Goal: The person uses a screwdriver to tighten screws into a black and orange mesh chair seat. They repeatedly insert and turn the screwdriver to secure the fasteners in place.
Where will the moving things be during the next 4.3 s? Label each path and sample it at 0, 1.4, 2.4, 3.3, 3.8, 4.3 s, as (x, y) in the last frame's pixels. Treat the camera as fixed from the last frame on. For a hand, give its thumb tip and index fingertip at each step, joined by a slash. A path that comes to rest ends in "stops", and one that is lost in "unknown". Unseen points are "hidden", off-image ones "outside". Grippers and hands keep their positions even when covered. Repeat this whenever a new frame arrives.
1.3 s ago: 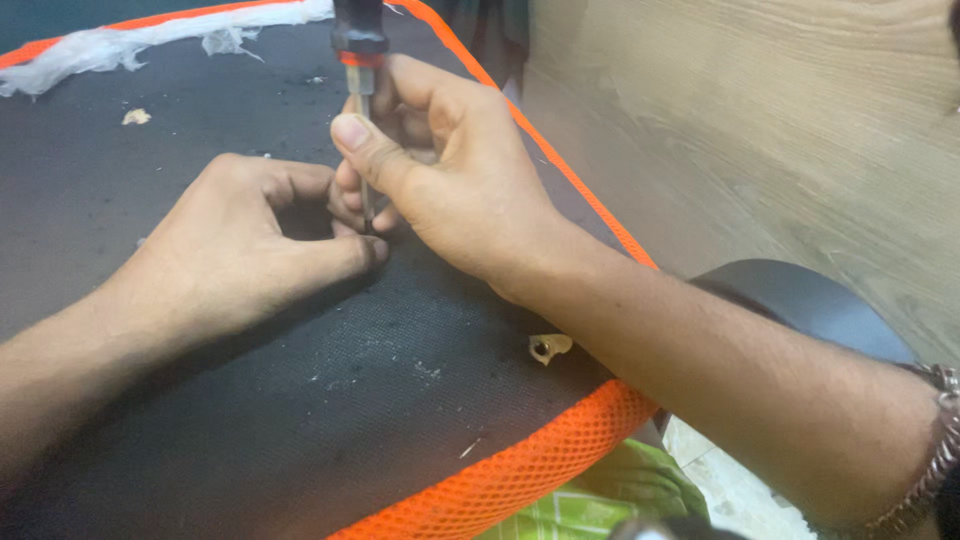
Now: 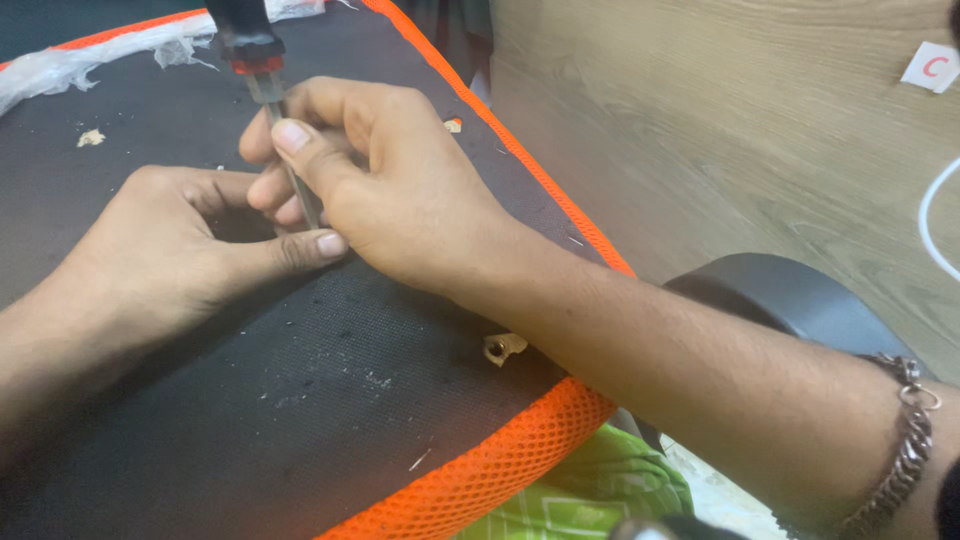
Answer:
red and black screwdriver: (262, 75) (223, 90) (230, 100) (254, 70) (305, 56) (308, 51)
left hand: (340, 250)/(305, 245) (311, 257)/(302, 246) (324, 257)/(301, 259) (314, 249)/(303, 246) (323, 250)/(302, 255) (323, 256)/(299, 268)
right hand: (288, 128)/(263, 150) (227, 155)/(236, 151) (238, 140)/(235, 153) (258, 141)/(229, 144) (271, 139)/(244, 140) (272, 147)/(280, 167)

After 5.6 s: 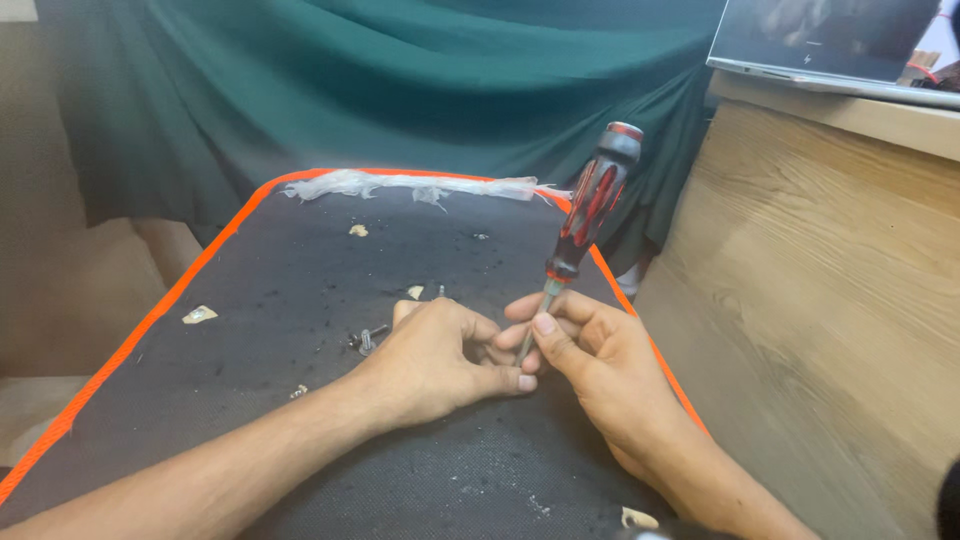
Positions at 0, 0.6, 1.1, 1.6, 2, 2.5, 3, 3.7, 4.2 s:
red and black screwdriver: (569, 256) (576, 264) (548, 256) (541, 256) (553, 252) (537, 254) (550, 259) (531, 253) (550, 254)
left hand: (527, 387)/(512, 367) (527, 393)/(510, 383) (527, 384)/(496, 371) (522, 384)/(499, 368) (526, 381)/(496, 372) (519, 390)/(496, 378) stops
right hand: (532, 323)/(509, 318) (523, 331)/(526, 336) (513, 320)/(517, 333) (509, 322)/(516, 329) (527, 309)/(504, 314) (524, 318)/(501, 314) (519, 317)/(499, 314) (514, 317)/(494, 317) (515, 320)/(520, 327)

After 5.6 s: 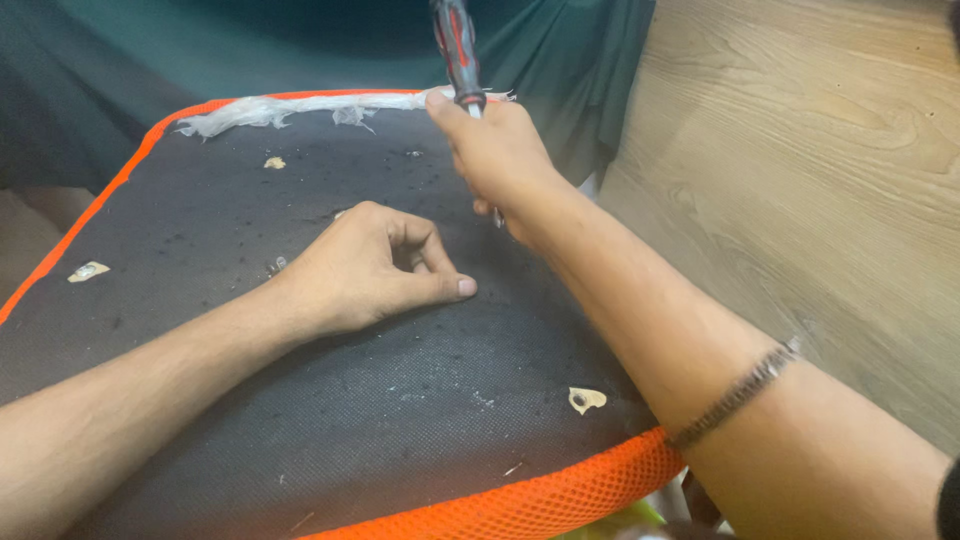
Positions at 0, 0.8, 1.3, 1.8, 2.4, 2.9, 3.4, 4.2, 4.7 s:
red and black screwdriver: (466, 83) (433, 92) (453, 78) (468, 130) (465, 134) (443, 146) (449, 150) (491, 151) (530, 165)
small silver screw: hidden hidden hidden hidden hidden hidden hidden (359, 244) (380, 266)
left hand: (469, 292)/(433, 297) (470, 304)/(438, 309) (469, 295)/(428, 301) (453, 301)/(438, 292) (450, 293)/(426, 284) (456, 291)/(423, 286) (452, 290)/(424, 289) (401, 274)/(394, 240) (380, 275)/(406, 256)
right hand: (433, 97)/(450, 145) (414, 118)/(441, 150) (431, 100)/(447, 134) (426, 156)/(454, 213) (438, 184)/(435, 223) (441, 219)/(422, 232) (447, 212)/(424, 216) (457, 205)/(460, 212) (501, 178)/(506, 188)

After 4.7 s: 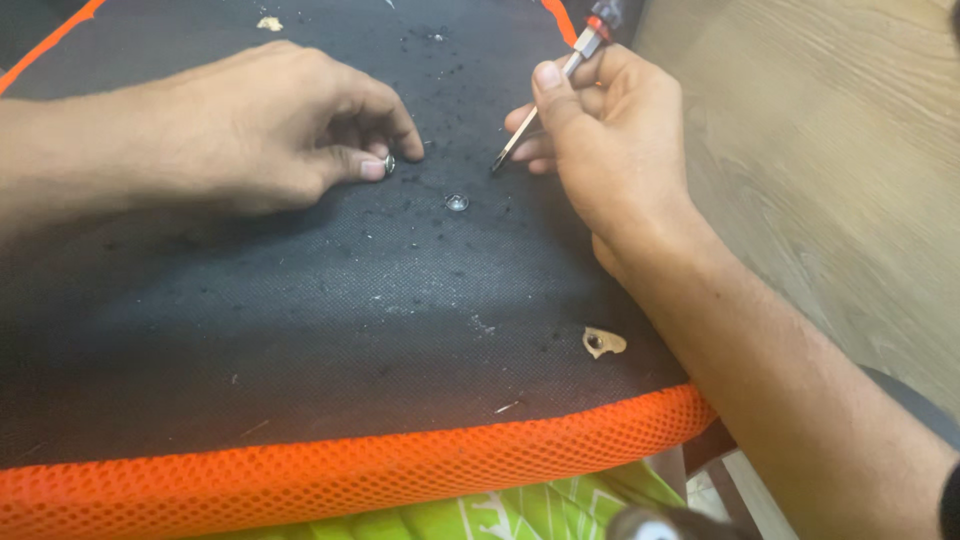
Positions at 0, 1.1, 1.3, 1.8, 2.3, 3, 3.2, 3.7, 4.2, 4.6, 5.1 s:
red and black screwdriver: (581, 52) (566, 52) (570, 57) (574, 46) (595, 16) outside outside outside outside outside outside
small silver screw: (387, 164) (502, 202) (481, 163) (391, 97) (364, 83) (326, 64) (329, 63) (309, 67) (315, 54) (323, 49) (317, 56)
left hand: (387, 173)/(418, 155) (498, 225)/(473, 211) (480, 180)/(445, 183) (392, 106)/(358, 123) (346, 40)/(317, 71) (330, 94)/(306, 96) (333, 97)/(318, 95) (342, 94)/(320, 80) (345, 88)/(298, 77) (350, 80)/(314, 74) (333, 73)/(296, 50)
right hand: (543, 65)/(545, 82) (535, 67)/(538, 87) (531, 69)/(539, 80) (530, 78)/(532, 84) (526, 82)/(529, 88) outside outside outside outside outside outside

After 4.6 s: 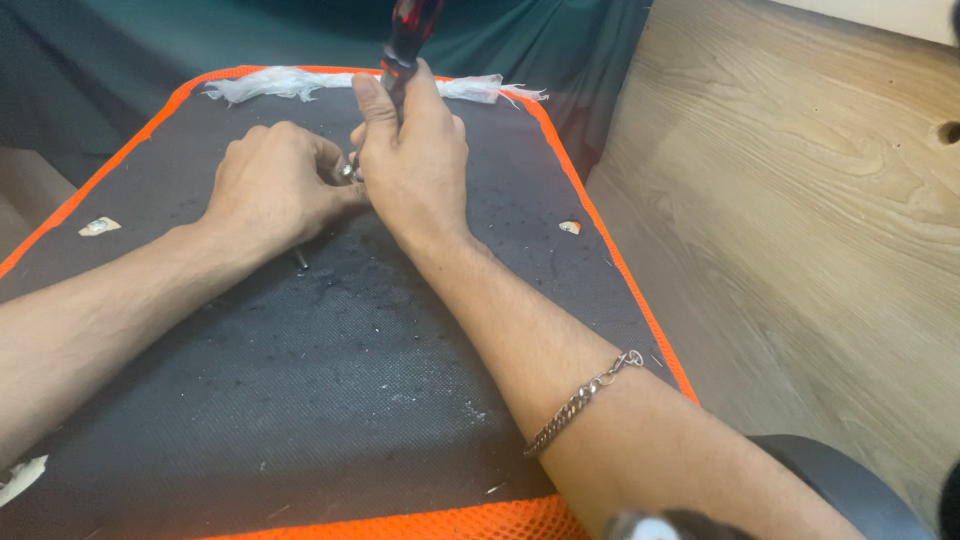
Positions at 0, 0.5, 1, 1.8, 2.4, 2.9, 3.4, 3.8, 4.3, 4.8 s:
red and black screwdriver: (399, 60) (398, 74) (414, 77) (426, 66) (419, 64) (392, 65) (395, 73) (389, 74) (397, 71) (412, 71)
small silver screw: (348, 172) (343, 176) (351, 181) (360, 171) (358, 174) (360, 180) (357, 177) (365, 182) (363, 176) (382, 192)
left hand: (368, 195)/(340, 190) (355, 189)/(328, 172) (364, 203)/(344, 188) (360, 185)/(352, 181) (360, 193)/(348, 185) (364, 199)/(345, 185) (371, 202)/(338, 200) (374, 201)/(349, 195) (376, 204)/(344, 209) (389, 205)/(367, 213)
right hand: (358, 80)/(373, 93) (358, 94)/(370, 107) (373, 86)/(380, 104) (392, 68)/(394, 83) (380, 72)/(392, 83) (356, 86)/(380, 112) (357, 90)/(373, 100) (351, 90)/(373, 95) (361, 95)/(380, 111) (375, 93)/(390, 106)

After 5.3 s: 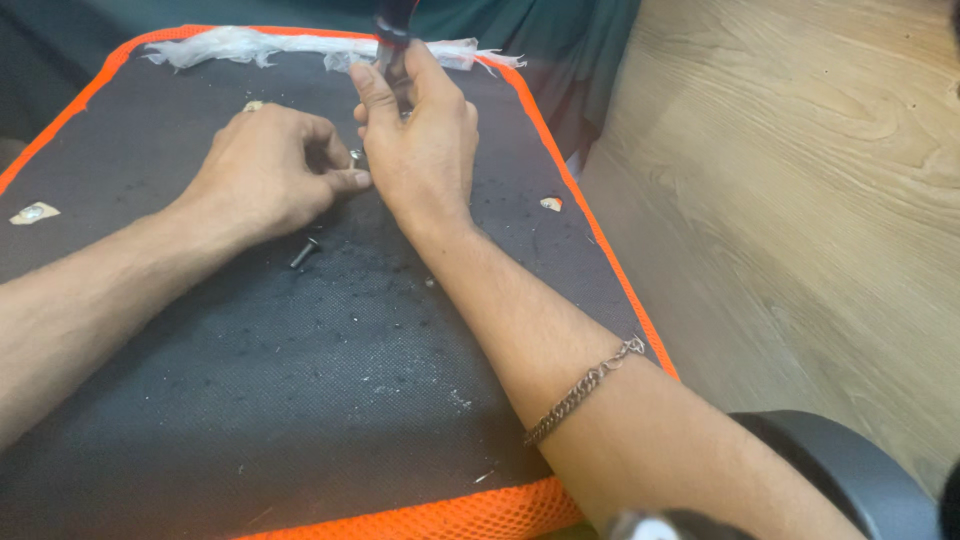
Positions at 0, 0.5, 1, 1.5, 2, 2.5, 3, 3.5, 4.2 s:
red and black screwdriver: (391, 42) (363, 56) (373, 60) (375, 46) (378, 50) (356, 45) (365, 42) (373, 44) (360, 41)
left hand: (364, 182)/(339, 174) (346, 170)/(324, 152) (347, 183)/(325, 186) (354, 186)/(322, 188) (353, 185)/(325, 189) (339, 182)/(325, 190) (346, 180)/(325, 183) (346, 181)/(328, 184) (351, 179)/(327, 173)
right hand: (354, 65)/(371, 79) (330, 80)/(350, 89) (340, 73)/(358, 66) (353, 66)/(367, 98) (344, 55)/(356, 56) (328, 64)/(345, 53) (334, 59)/(355, 79) (342, 61)/(364, 60) (327, 71)/(348, 98)

